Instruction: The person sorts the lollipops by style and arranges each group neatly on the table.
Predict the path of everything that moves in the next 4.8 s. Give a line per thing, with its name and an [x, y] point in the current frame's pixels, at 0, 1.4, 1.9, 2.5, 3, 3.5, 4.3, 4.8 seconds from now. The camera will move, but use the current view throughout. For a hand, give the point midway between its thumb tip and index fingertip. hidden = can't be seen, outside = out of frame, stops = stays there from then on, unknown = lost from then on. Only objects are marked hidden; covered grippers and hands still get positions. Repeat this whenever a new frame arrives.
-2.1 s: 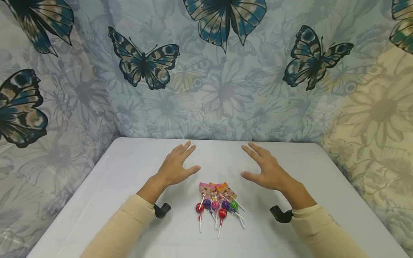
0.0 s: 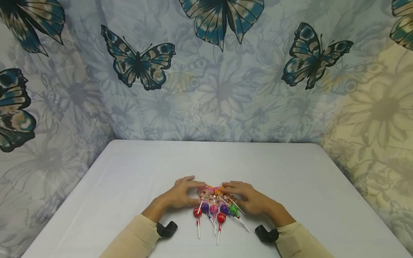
pink flat-wrapped lollipop: [203, 194] [204, 193] [204, 192] [205, 191] [202, 187] [201, 184] stops
left hand: [209, 195] [212, 196] [213, 195] [211, 194] [208, 191] [206, 187] [206, 185] [207, 182]

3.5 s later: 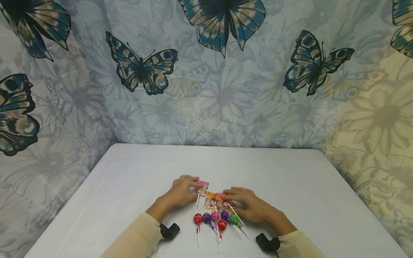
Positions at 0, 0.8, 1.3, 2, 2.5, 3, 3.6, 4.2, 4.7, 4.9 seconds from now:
pink flat-wrapped lollipop: [202, 188] [202, 187] [201, 185] [198, 181] [195, 173] [194, 169] [193, 163] stops
left hand: [207, 192] [207, 190] [208, 187] [204, 179] [201, 173] [199, 168] [198, 162] stops

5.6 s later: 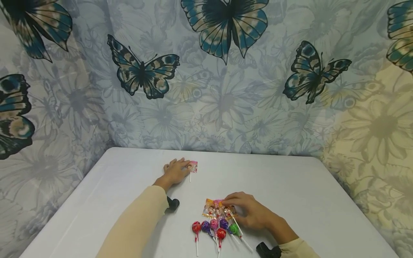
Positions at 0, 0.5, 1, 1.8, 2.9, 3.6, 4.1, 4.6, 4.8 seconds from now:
orange flat-wrapped lollipop: [226, 208] [228, 199] [225, 184] [215, 170] [209, 168] stops
right hand: [234, 211] [234, 203] [230, 187] [220, 171] [214, 170] [214, 169] [221, 168] [226, 172] [228, 176]

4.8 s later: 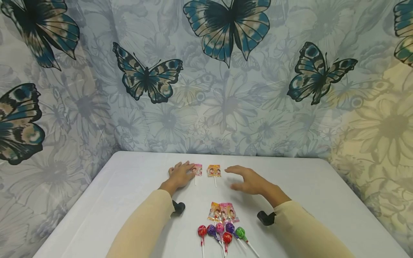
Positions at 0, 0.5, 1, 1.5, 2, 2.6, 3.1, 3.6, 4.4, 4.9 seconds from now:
pink flat-wrapped lollipop: [228, 212] [228, 212] [228, 212] [228, 212] [227, 212] [228, 211] [229, 208] [231, 201] [235, 186] [236, 175]
right hand: [233, 179] [235, 187] [238, 200] [237, 211] [234, 215] [233, 214] [235, 211] [237, 205] [241, 188] [242, 178]

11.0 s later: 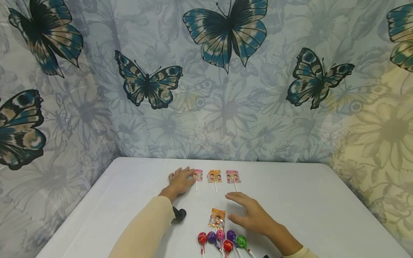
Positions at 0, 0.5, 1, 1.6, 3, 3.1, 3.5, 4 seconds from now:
orange flat-wrapped lollipop: [217, 219] [217, 219] [217, 219] [218, 219] [221, 212] [222, 211] [226, 204] [238, 192]
right hand: [232, 206] [230, 214] [228, 219] [223, 223] [228, 216] [228, 215] [234, 207] [246, 196]

